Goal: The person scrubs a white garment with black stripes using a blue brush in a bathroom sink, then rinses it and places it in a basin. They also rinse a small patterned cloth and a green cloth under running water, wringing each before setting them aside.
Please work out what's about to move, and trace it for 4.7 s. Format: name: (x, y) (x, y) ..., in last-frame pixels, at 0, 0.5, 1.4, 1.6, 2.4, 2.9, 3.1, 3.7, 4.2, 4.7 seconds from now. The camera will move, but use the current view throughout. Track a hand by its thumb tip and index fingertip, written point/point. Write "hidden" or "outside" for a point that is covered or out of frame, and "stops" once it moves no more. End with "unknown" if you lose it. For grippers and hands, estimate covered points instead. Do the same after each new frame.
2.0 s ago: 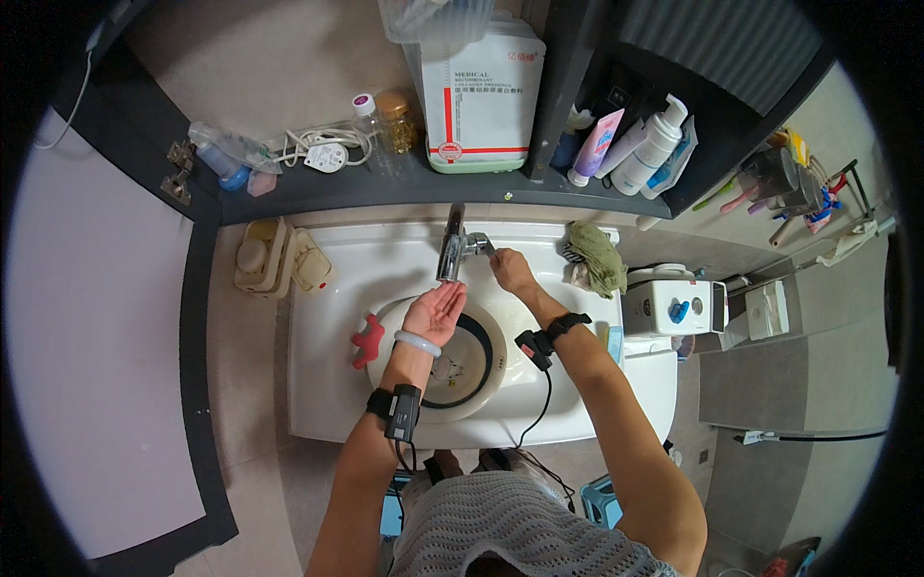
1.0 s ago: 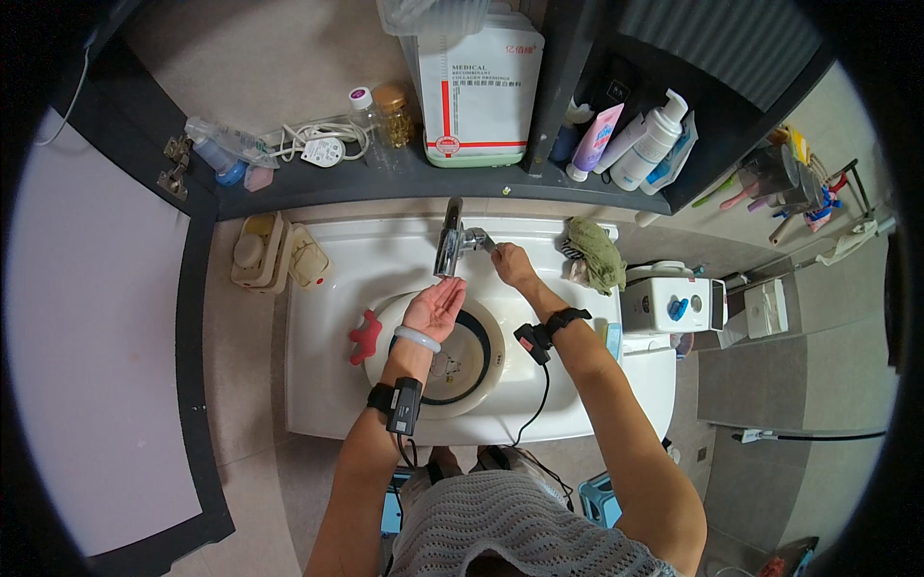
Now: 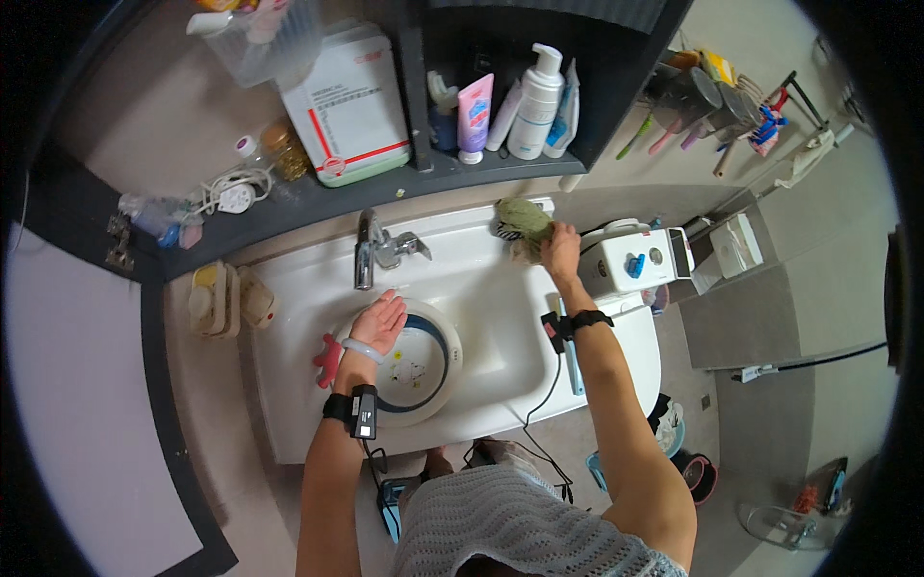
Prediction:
green cloth: (527, 224) (477, 272) (402, 344) (407, 322) (399, 329) (410, 315) (406, 311) (412, 302) (437, 307) (415, 321)
left hand: (384, 299)/(391, 293) (376, 332)/(388, 324) (369, 315)/(372, 312) (382, 301)/(387, 300) (391, 289)/(398, 293) (376, 323)/(375, 321) (350, 316)/(351, 314) (349, 332)/(354, 318) (310, 341)/(315, 339) (252, 336)/(298, 322)
right hand: (547, 241)/(552, 226) (499, 312)/(507, 293) (369, 348)/(375, 313) (395, 339)/(399, 307) (398, 314)/(395, 291) (406, 283)/(408, 290) (408, 286)/(402, 290) (420, 274)/(406, 271) (446, 277)/(430, 271) (379, 321)/(371, 312)

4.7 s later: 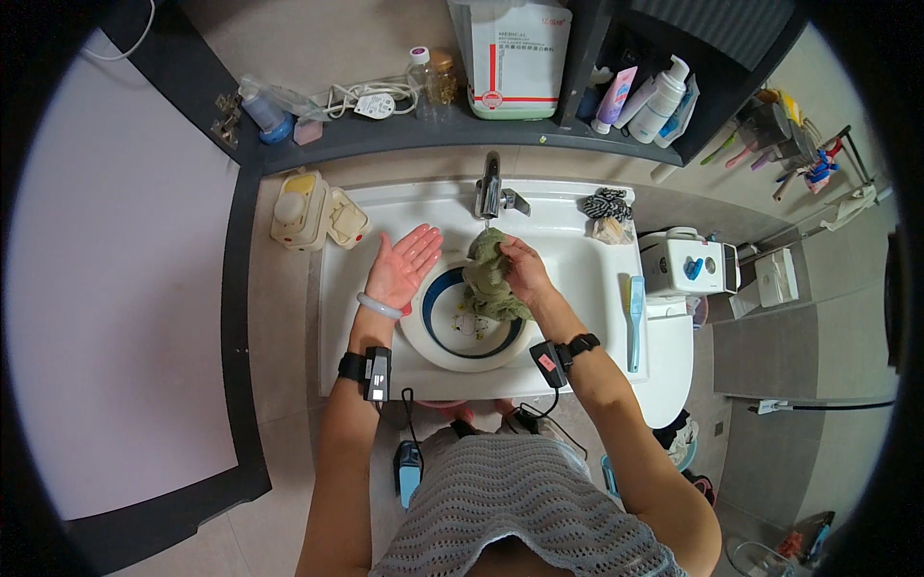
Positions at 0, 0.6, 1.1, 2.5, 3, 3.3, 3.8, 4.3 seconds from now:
green cloth: (489, 276) (490, 285) (503, 291) stops
left hand: (380, 229)/(426, 228) (388, 224)/(442, 219) (411, 223)/(461, 221) (460, 260)/(489, 263) (443, 373)/(438, 366) (450, 414)/(444, 407) (443, 524)/(442, 522) (570, 471)/(562, 469)
right hand: (502, 244)/(494, 235) (515, 226)/(498, 228) (491, 248)/(492, 238) (578, 256)/(576, 255) (714, 311)/(711, 310) (758, 392)/(755, 392) (765, 455)/(763, 456) (785, 388)/(786, 390)

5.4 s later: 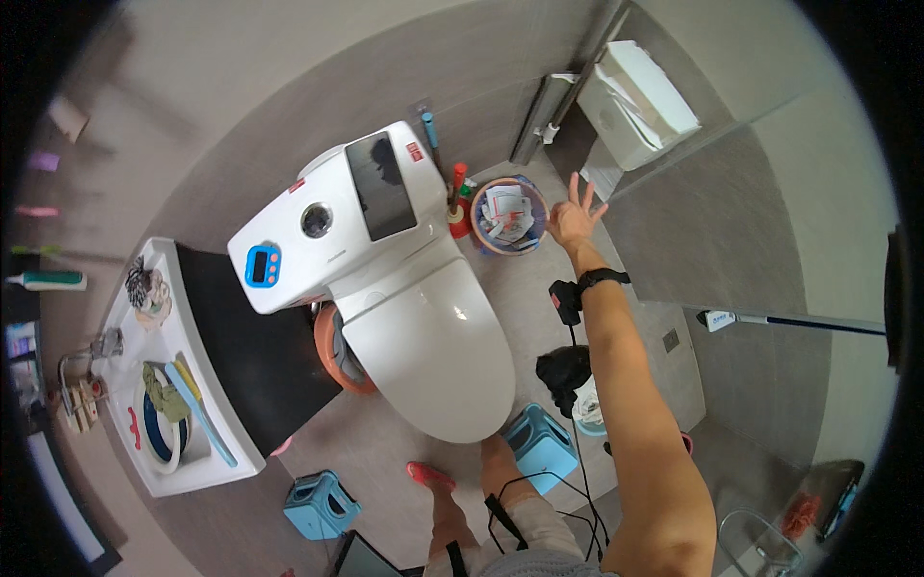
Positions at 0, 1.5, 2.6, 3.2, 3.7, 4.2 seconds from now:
green cloth: (163, 394) (163, 394) (156, 392) (56, 439) hidden (89, 451)
left hand: (286, 571)/(284, 566) outside (117, 524)/(117, 515) (82, 484)/(79, 471) unknown
right hand: (548, 232)/(554, 204) (111, 553)/(116, 539) (127, 439)/(134, 423) unknown

